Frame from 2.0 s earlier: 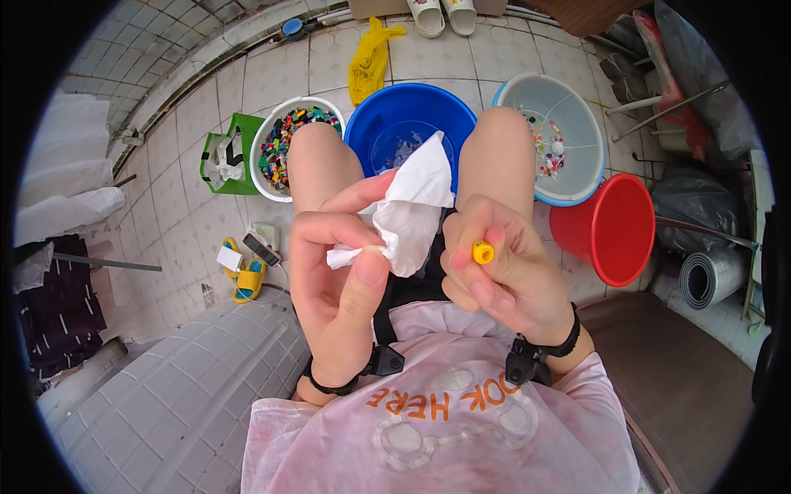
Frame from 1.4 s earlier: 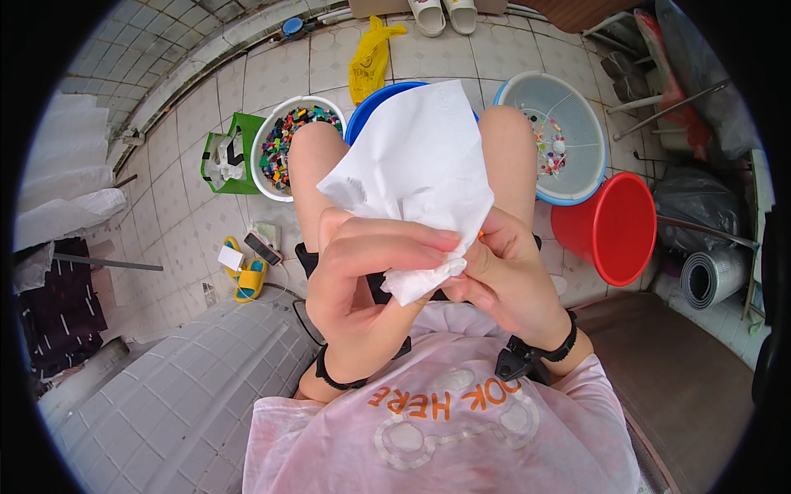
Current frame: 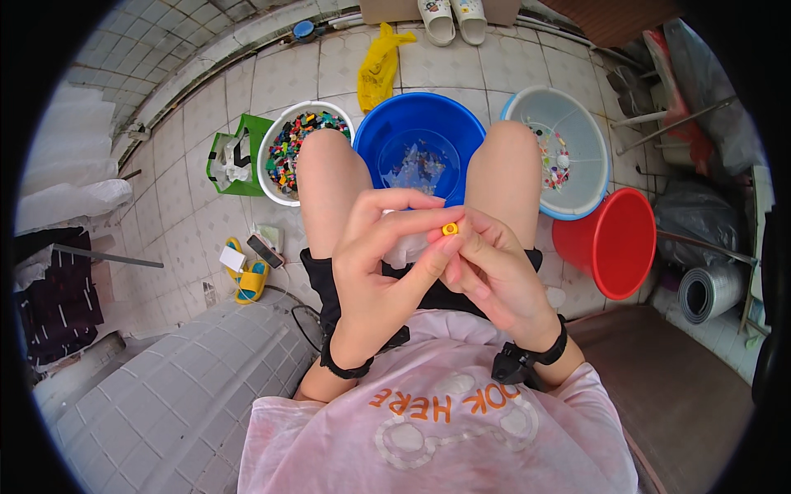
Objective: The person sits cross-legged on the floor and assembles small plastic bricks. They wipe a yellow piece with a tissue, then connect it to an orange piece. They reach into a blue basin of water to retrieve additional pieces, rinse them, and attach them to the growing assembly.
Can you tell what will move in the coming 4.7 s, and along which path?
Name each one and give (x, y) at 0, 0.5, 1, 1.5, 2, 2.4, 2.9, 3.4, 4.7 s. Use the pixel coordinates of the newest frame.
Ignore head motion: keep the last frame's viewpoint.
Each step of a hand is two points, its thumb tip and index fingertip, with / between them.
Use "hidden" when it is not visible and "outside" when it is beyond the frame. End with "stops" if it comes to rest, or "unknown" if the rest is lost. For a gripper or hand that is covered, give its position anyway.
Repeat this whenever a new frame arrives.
white tissue: (405, 251) (391, 261) (413, 288) (426, 309) (433, 312) (438, 311) (439, 309) (443, 304) (442, 289)
small yellow round plastic piece: (450, 230) (433, 235) (429, 251) (435, 275) (430, 274) (433, 273) (437, 276) (434, 261) (439, 242)
thin orange plastic piece: hidden (498, 227) (490, 255) (455, 280) (451, 277) (448, 275) hidden hidden (448, 246)
left hand: (449, 239)/(449, 208) (438, 250)/(434, 213) (430, 259)/(412, 229) (435, 280)/(416, 260) (430, 277)/(414, 262) (437, 279)/(413, 265) (432, 275)/(419, 262) (435, 263)/(417, 255) (436, 243)/(423, 227)
right hand: (470, 213)/(440, 237) (510, 225)/(469, 169) (490, 266)/(505, 237) (471, 288)/(468, 275) (473, 303)/(463, 273) (479, 297)/(471, 276) (479, 282)/(463, 272) (468, 295)/(465, 268) (470, 256)/(464, 242)

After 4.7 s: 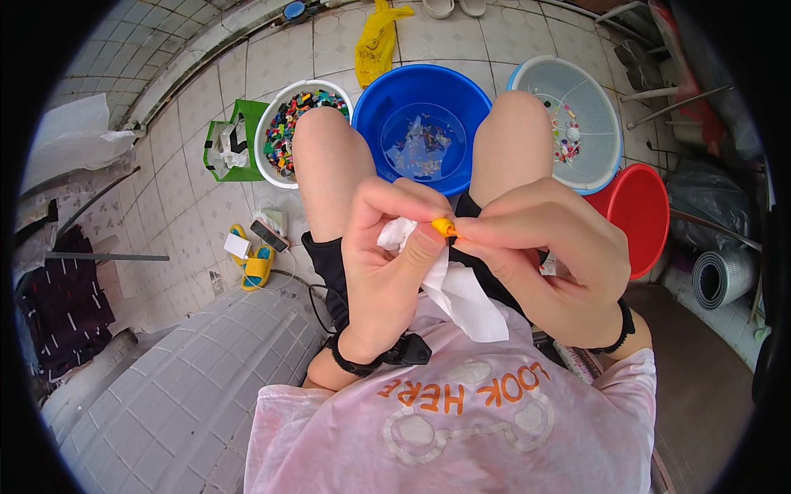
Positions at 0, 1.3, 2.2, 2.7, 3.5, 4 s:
white tissue: (447, 282) (432, 299) (437, 289) (430, 281) (421, 302) (424, 291)
thin orange plastic piece: (454, 232) (487, 219) (461, 223) (448, 225) (439, 239) hidden
left hand: (439, 230)/(425, 210) (410, 192)/(446, 221) (446, 221)/(442, 217) (442, 224)/(432, 218) (416, 234)/(431, 226) (444, 233)/(434, 223)
right hand: (479, 243)/(471, 228) (514, 235)/(509, 211) (475, 246)/(461, 235) (468, 231)/(469, 221) (470, 251)/(455, 240) (471, 226)/(475, 217)

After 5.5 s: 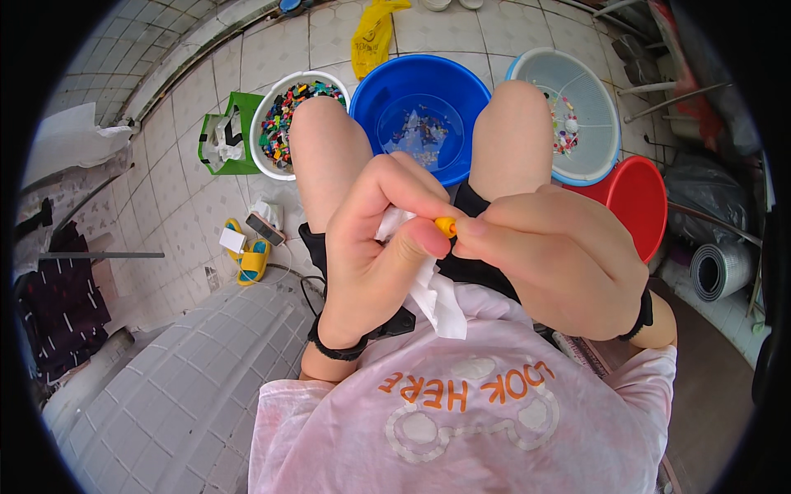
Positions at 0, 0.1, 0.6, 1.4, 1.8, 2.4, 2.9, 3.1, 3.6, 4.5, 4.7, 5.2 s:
white tissue: (430, 287) (435, 286) (446, 283) (442, 277) (450, 273) (438, 263) (440, 266) (440, 266) (446, 267) (446, 274) (453, 278) (436, 274)
small yellow round plastic piece: (445, 226) (444, 226) (448, 233) (444, 223) (449, 223) (437, 210) (433, 218) (430, 216) (432, 218) (429, 228) (433, 228) (439, 238)
thin orange plastic piece: hidden hidden (461, 232) (462, 225) (462, 221) (453, 216) (446, 213) (454, 208) (455, 212) (457, 219) (452, 232) (460, 229)
left hand: (448, 235)/(443, 213) (454, 235)/(441, 212) (448, 233)/(445, 216) (455, 227)/(445, 203) (457, 221)/(446, 207) (446, 217)/(433, 199) (436, 219)/(428, 201) (430, 221)/(426, 196) (438, 210)/(427, 199) (430, 233)/(413, 210) (434, 229)/(414, 211) (444, 233)/(421, 224)
right hand: (474, 243)/(475, 230) (483, 239)/(474, 228) (484, 230)/(489, 215) (482, 241)/(466, 236) (485, 215)/(489, 205) (477, 214)/(466, 211) (470, 211)/(478, 198) (483, 214)/(485, 198) (473, 245)/(461, 226) (479, 226)/(481, 210) (484, 236)/(474, 224) (474, 243)/(473, 231)

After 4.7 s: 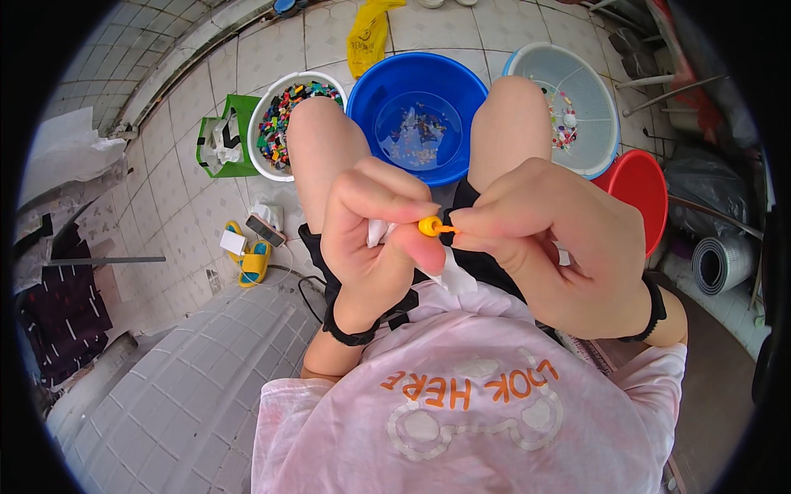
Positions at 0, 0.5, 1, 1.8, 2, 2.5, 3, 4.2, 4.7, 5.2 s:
white tissue: (451, 277) (434, 273) (432, 267) (421, 282) (422, 285) (423, 286) (423, 273) (426, 258) (432, 262) (423, 271)
small yellow round plastic piece: (430, 226) (436, 236) (444, 225) (437, 240) (438, 243) (437, 239) (439, 222) (438, 212) (437, 221) (423, 222)
thin orange plastic piece: (449, 230) (457, 227) (466, 224) (482, 224) (483, 227) (486, 226) (493, 200) (451, 221) (449, 219) (451, 215)
left hand: (431, 228)/(410, 210) (441, 231)/(417, 222) (444, 218)/(422, 208) (441, 247)/(416, 221) (442, 253)/(418, 222) (443, 246)/(415, 220) (454, 230)/(417, 208) (431, 208)/(425, 202) (423, 215)/(415, 211) (427, 219)/(404, 218)
right hand: (482, 234)/(471, 222) (472, 241)/(471, 229) (484, 218)/(496, 205) (496, 244)/(503, 204) (495, 248)/(501, 213) (494, 245)/(505, 216) (500, 201)/(493, 184) (464, 238)/(454, 205) (464, 234)/(462, 211) (469, 233)/(462, 206)

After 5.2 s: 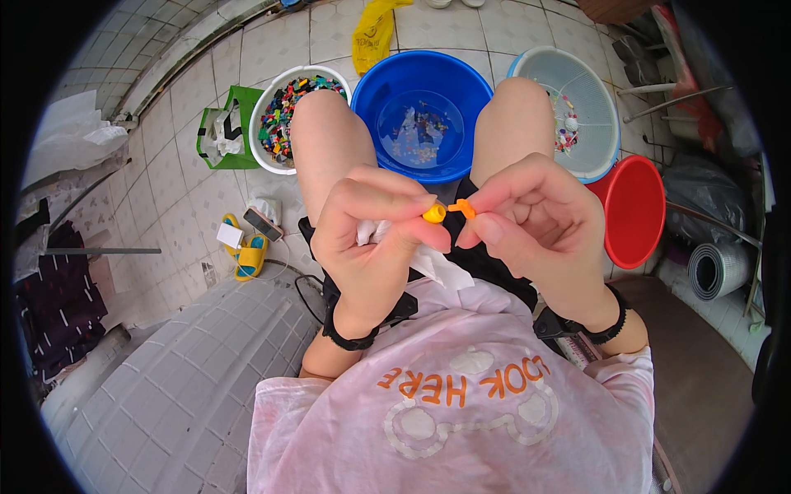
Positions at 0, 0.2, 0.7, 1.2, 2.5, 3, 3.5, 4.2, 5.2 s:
white tissue: (433, 263) (437, 264) (433, 269) (432, 277) (430, 274) (439, 273) (433, 273) (417, 197) hidden
small yellow round plastic piece: (434, 214) (438, 218) (438, 220) (440, 227) (443, 226) (460, 231) (452, 235) (428, 128) hidden
thin orange plastic piece: (462, 207) (456, 215) (450, 214) (447, 222) (451, 221) (472, 228) (497, 211) (520, 152) (497, 61)
left hand: (437, 211)/(415, 209) (442, 214)/(420, 208) (440, 220)/(418, 212) (438, 222)/(424, 215) (442, 221)/(426, 214) (457, 226)/(441, 219) (455, 229)/(434, 214) (433, 139)/(421, 134) (416, 144)/(417, 145)
right hand: (479, 226)/(473, 199) (476, 233)/(471, 205) (468, 229)/(463, 214) (487, 230)/(468, 225) (493, 240)/(473, 228) (503, 242)/(504, 237) (516, 219)/(522, 200) (534, 166)/(530, 158) (506, 64)/(499, 66)

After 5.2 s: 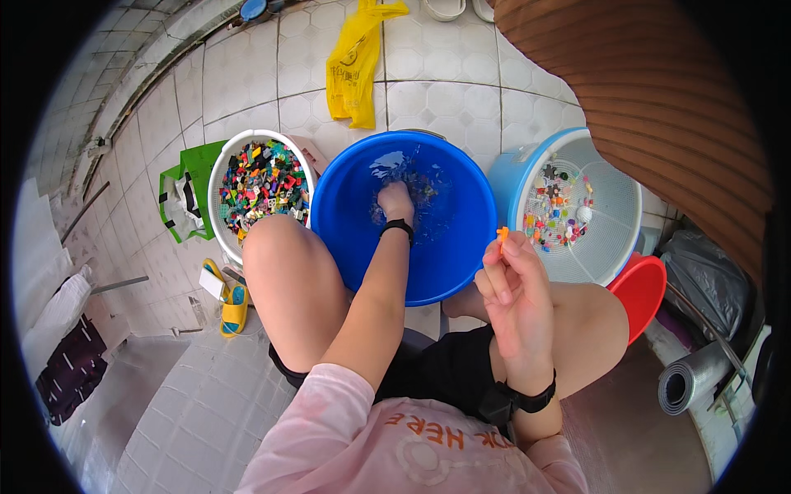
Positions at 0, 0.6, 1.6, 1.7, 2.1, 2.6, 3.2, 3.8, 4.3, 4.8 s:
white tissue: hidden hidden (405, 391) (408, 397) (418, 401) (427, 386) (414, 396) (429, 365) (166, 287) (174, 213)
small yellow round plastic piece: hidden hidden (440, 354) (442, 360) (455, 369) (461, 350) (447, 357) (477, 345) (447, 269) (227, 254)
thin orange plastic piece: (503, 233) (501, 238) (458, 377) (462, 383) (466, 384) (473, 379) (497, 353) hidden hidden hidden
left hand: (400, 202)/(401, 203) (406, 203)/(402, 205) (435, 349)/(445, 343) (438, 357)/(446, 350) (452, 370)/(455, 359) (458, 351)/(456, 343) (441, 360)/(449, 342) (466, 351)/(467, 320) (170, 302)/(143, 277) (179, 219)/(165, 220)
right hand: (515, 241)/(502, 245) (512, 246)/(502, 252) (462, 391)/(472, 380) (464, 397)/(475, 387) (466, 393)/(478, 397) (484, 386)/(490, 381) (500, 372)/(507, 342) (475, 354)/(478, 336) (446, 278)/(449, 258) (223, 264)/(230, 241)

